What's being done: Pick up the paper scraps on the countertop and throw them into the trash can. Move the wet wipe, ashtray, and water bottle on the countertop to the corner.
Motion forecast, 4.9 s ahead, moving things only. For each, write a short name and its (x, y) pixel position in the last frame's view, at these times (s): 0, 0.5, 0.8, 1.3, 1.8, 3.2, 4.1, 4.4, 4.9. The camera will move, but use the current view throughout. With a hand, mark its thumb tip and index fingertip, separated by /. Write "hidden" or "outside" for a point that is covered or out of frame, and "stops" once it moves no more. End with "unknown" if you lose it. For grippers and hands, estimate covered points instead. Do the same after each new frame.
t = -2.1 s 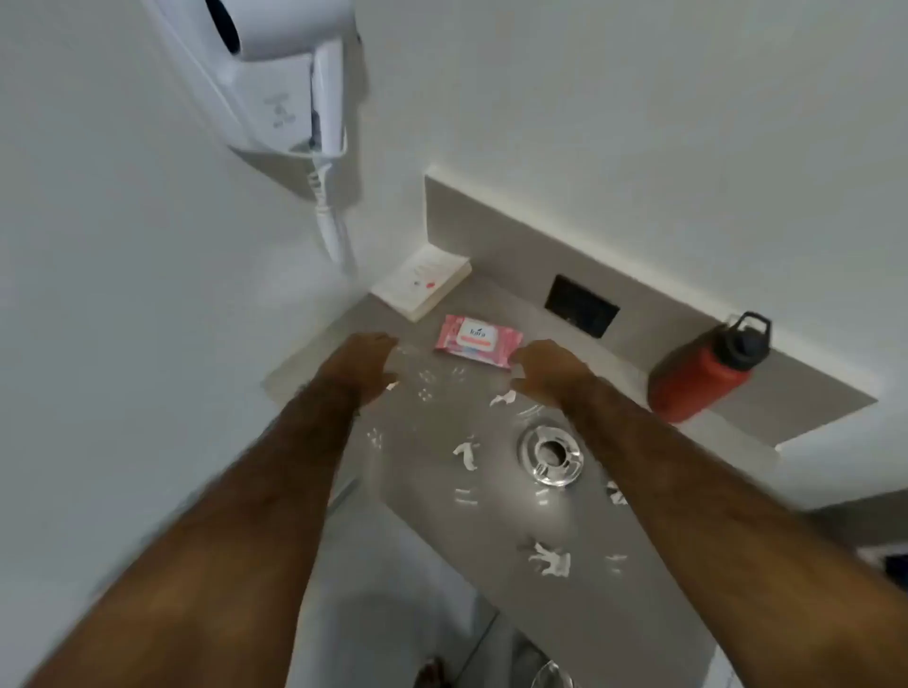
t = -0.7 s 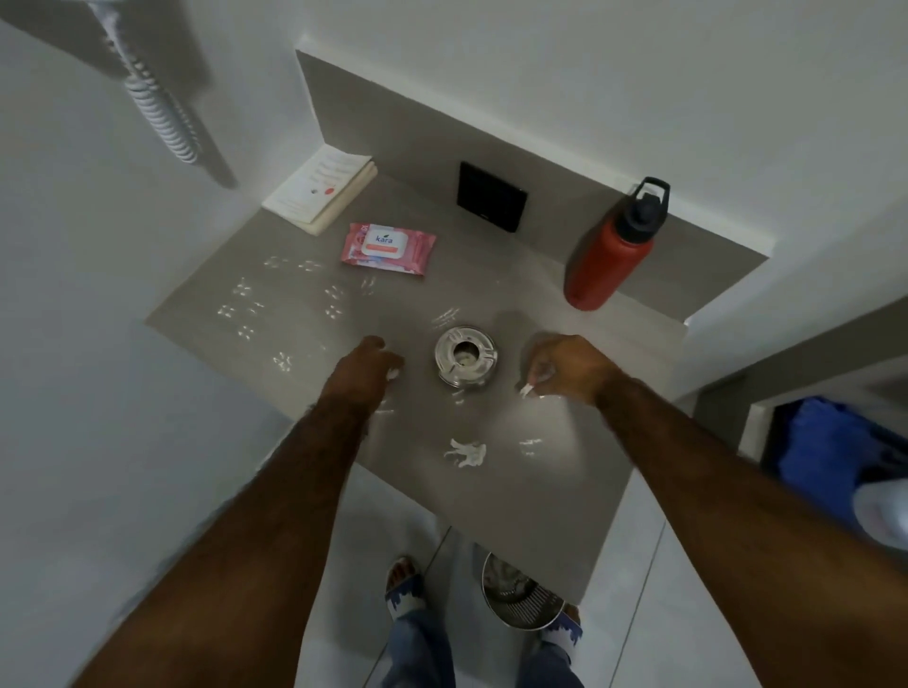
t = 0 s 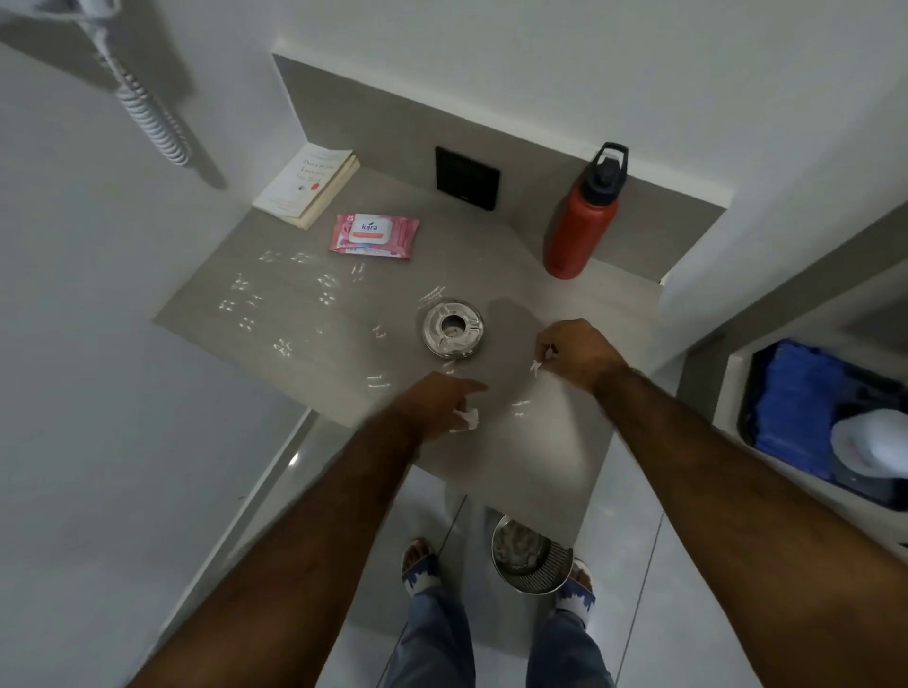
white paper scrap: (536, 366) (578, 432) (649, 478) (601, 564) (558, 559) hidden hidden hidden hidden
large white paper scrap: (468, 418) (479, 433) (562, 555) (551, 579) (529, 554) hidden hidden hidden hidden
pink wet wipe pack: (375, 236) (375, 236) (375, 236) (375, 236) (375, 236) (375, 236) (381, 233) (382, 226) (334, 182)
left hand: (461, 426)/(480, 392) (471, 441)/(473, 443) (566, 549)/(571, 546) (556, 581)/(556, 573) (542, 566)/(531, 545) (411, 371)/(374, 337) (372, 249)/(376, 224) (370, 233)/(367, 216) (310, 176)/(306, 170)
right hand: (547, 367)/(543, 363) (584, 435)/(582, 428) (634, 485)/(632, 480) (598, 563)/(595, 562) (556, 566)/(552, 554) (502, 366)/(535, 320) (500, 312)/(515, 278) stops

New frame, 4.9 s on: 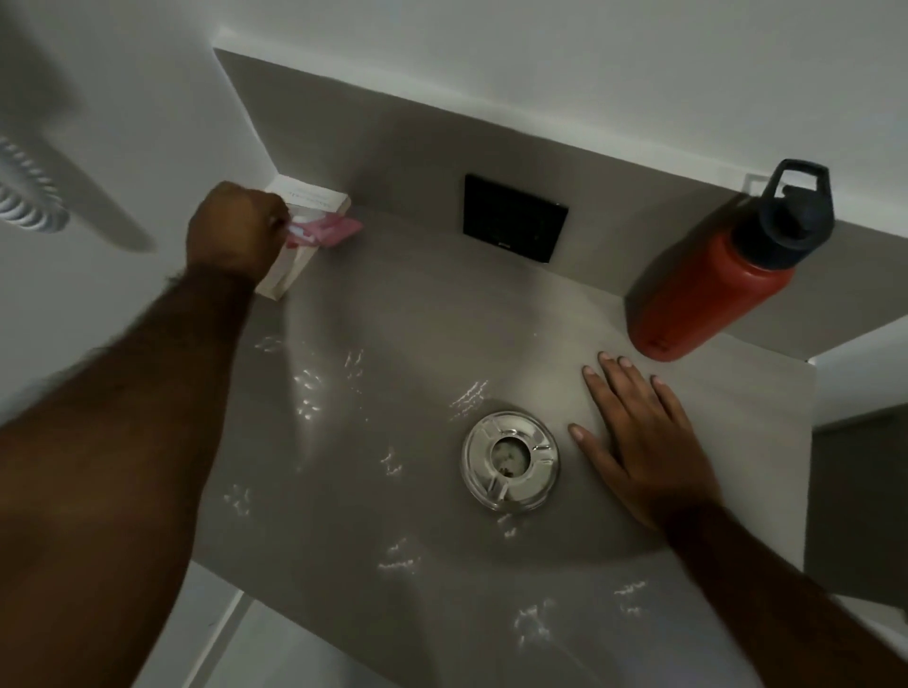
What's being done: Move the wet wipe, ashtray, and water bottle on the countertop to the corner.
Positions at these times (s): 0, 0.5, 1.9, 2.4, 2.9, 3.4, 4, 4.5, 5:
pink wet wipe pack: (315, 230) (310, 202) (296, 202) stops
round steel ashtray: (509, 461) (509, 461) (249, 246) (250, 240) (243, 242) stops
red water bottle: (725, 279) (725, 279) (725, 279) (725, 279) (725, 279) (726, 275) (371, 190) (345, 167) (346, 174)
left hand: (278, 226)/(273, 216) (282, 231)/(275, 214) (282, 264)/(253, 261) (297, 277)/(253, 250) (643, 331)/(587, 271) (757, 326)/(690, 257) (415, 219)/(353, 181) (388, 187)/(323, 158) (530, 363)/(465, 311)
right hand: (583, 425)/(597, 367) (580, 424)/(595, 368) (584, 423)/(596, 365) (582, 422)/(594, 364) (661, 453)/(700, 402) (677, 452)/(731, 406) (565, 392)/(603, 339) (568, 393)/(606, 343) (574, 412)/(608, 352)

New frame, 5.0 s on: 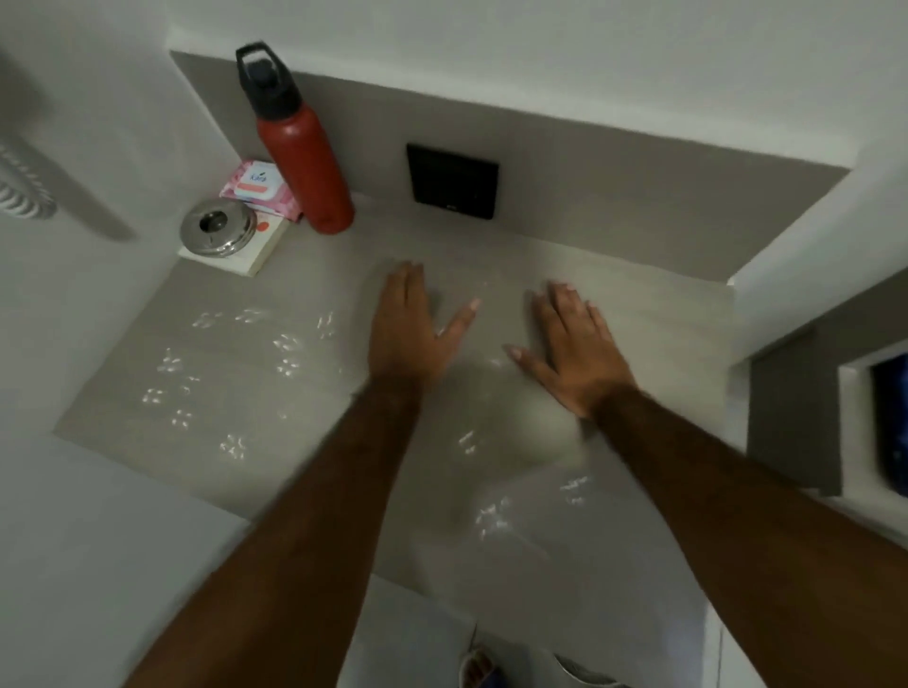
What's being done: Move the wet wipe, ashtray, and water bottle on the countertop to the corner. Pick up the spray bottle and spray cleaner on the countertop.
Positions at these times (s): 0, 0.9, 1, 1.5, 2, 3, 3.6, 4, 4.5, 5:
white spray bottle with yellow nozzle: hidden outside outside outside outside (556, 501) (302, 392) (428, 414) (685, 597) (526, 540)
left hand: (472, 300)/(415, 263) outside outside outside outside (328, 466)/(262, 457) (287, 448)/(224, 445) (292, 450)/(230, 450) (331, 489)/(269, 486) (290, 468)/(226, 462)
right hand: (516, 341)/(546, 288) outside outside outside outside (509, 468)/(512, 482) (247, 377)/(242, 391) (380, 394)/(378, 404) (627, 571)/(621, 566) (473, 515)/(476, 530)

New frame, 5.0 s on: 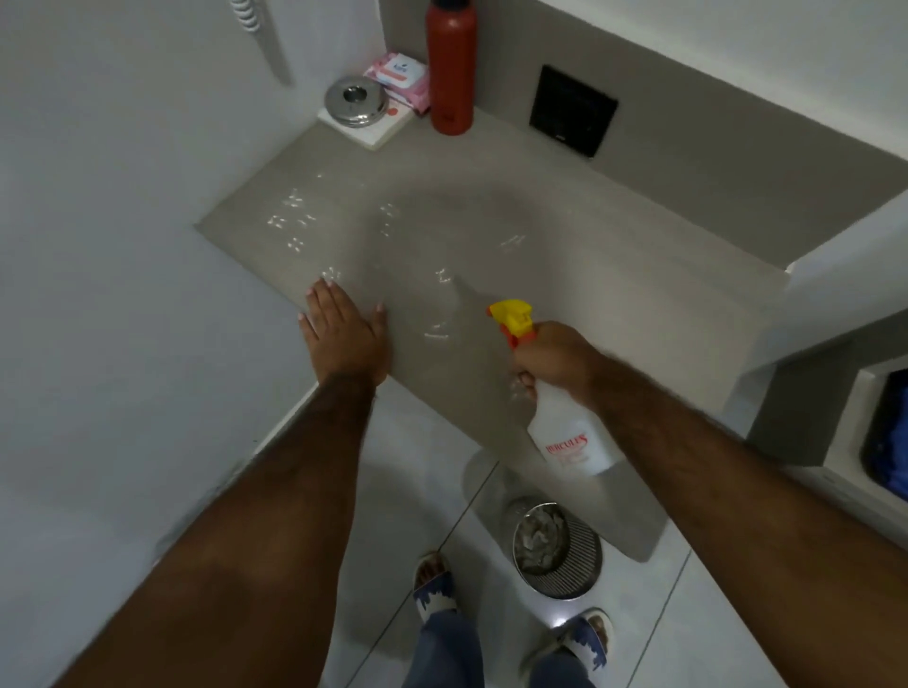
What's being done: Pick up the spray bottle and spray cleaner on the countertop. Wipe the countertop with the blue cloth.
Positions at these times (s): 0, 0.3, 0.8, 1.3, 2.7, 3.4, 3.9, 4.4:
white spray bottle with yellow nozzle: (555, 404) (471, 314) (448, 295) (605, 359) outside stops
blue cloth: (892, 437) (892, 437) (892, 437) (892, 437) (892, 437) outside outside (587, 373)
left hand: (376, 306)/(327, 288) (351, 291)/(306, 273) (352, 293)/(310, 275) (456, 310)/(414, 280) outside outside outside (607, 304)/(650, 319)
right hand: (519, 372)/(522, 377) (424, 282)/(425, 285) (398, 260)/(397, 261) (596, 317)/(593, 294) outside outside outside (661, 363)/(637, 352)

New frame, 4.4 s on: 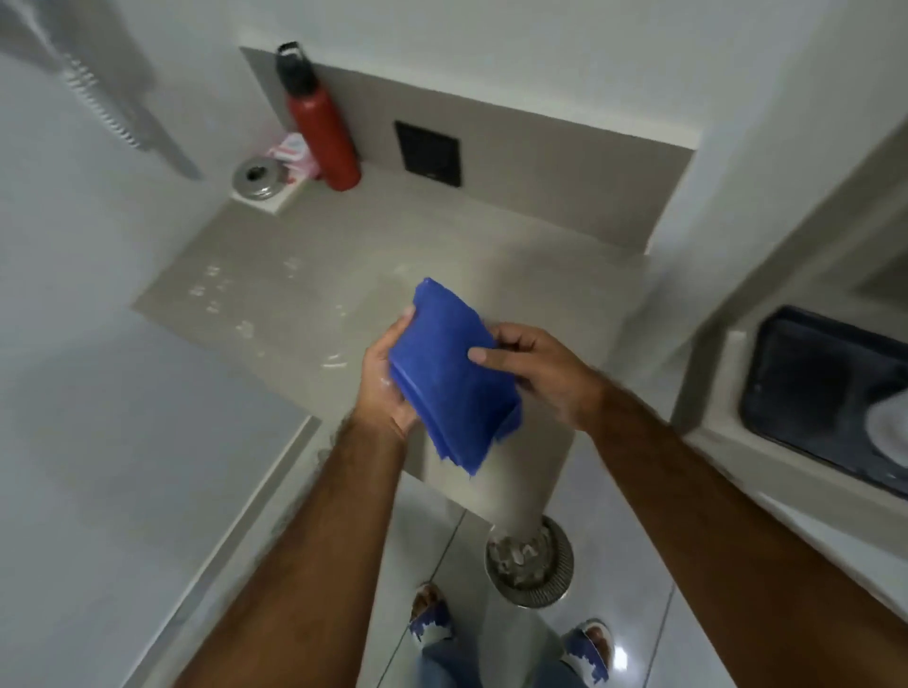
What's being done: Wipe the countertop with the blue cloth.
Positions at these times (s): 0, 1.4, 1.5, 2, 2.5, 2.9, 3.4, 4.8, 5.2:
blue cloth: (453, 374) (257, 277) (249, 303) (266, 274) (228, 318) (379, 283) (343, 268) (449, 300) (364, 382)
left hand: (420, 311)/(467, 318) (298, 270)/(273, 256) (288, 303)/(263, 286) (309, 266)/(283, 252) (283, 297)/(241, 296) (430, 289)/(397, 263) (393, 257)/(360, 243) (488, 319)/(473, 289) (401, 403)/(381, 369)
right hand: (474, 353)/(463, 348) (417, 270)/(458, 245) (417, 269)/(458, 244) (415, 269)/(460, 242) (496, 283)/(529, 256) (508, 282)/(538, 254) (516, 279)/(547, 254) (535, 269)/(536, 242) (537, 286)/(543, 258)

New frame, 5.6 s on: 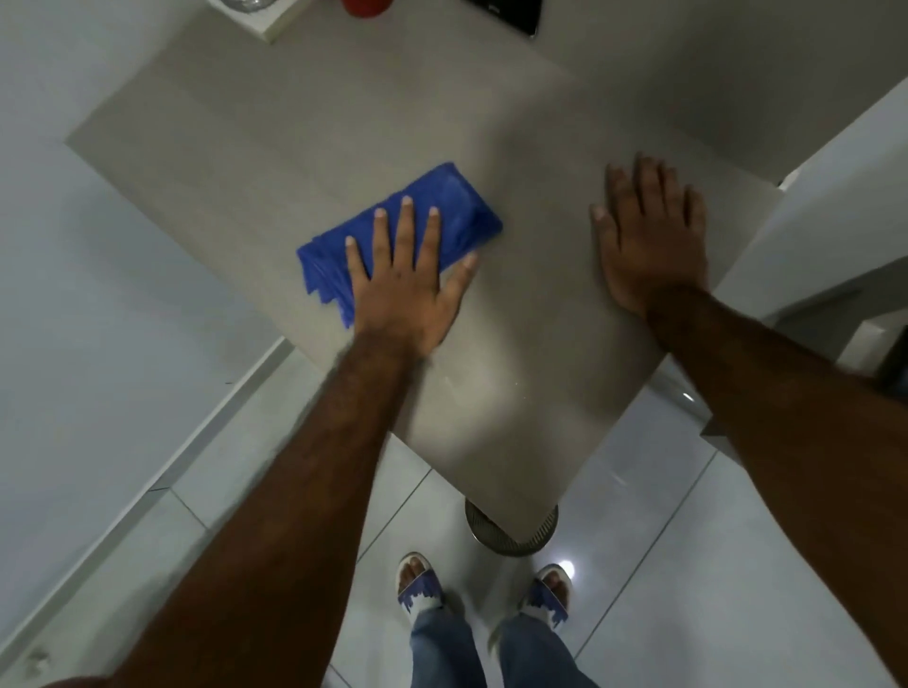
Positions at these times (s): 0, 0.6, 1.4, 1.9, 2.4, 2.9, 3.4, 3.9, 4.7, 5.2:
blue cloth: (399, 238) (315, 286) (502, 107) (568, 154) (551, 113) (693, 198) (590, 295) (664, 192) (516, 430) (541, 227)
left hand: (470, 259)/(430, 212) (371, 309)/(327, 269) (570, 133)/(543, 89) (426, 126)/(409, 87) (414, 123)/(385, 88) (417, 125)/(383, 89) (433, 167)/(398, 133) (436, 172)/(400, 133) (391, 233)/(361, 189) (350, 217)/(311, 178)
right hand: (605, 208)/(623, 166) (604, 209)/(623, 169) (629, 195)/(663, 140) (526, 153)/(567, 102) (501, 104)/(547, 72) (638, 183)/(704, 158) (535, 291)/(607, 257) (611, 190)/(678, 156) (454, 437)/(520, 384) (479, 222)/(543, 187)

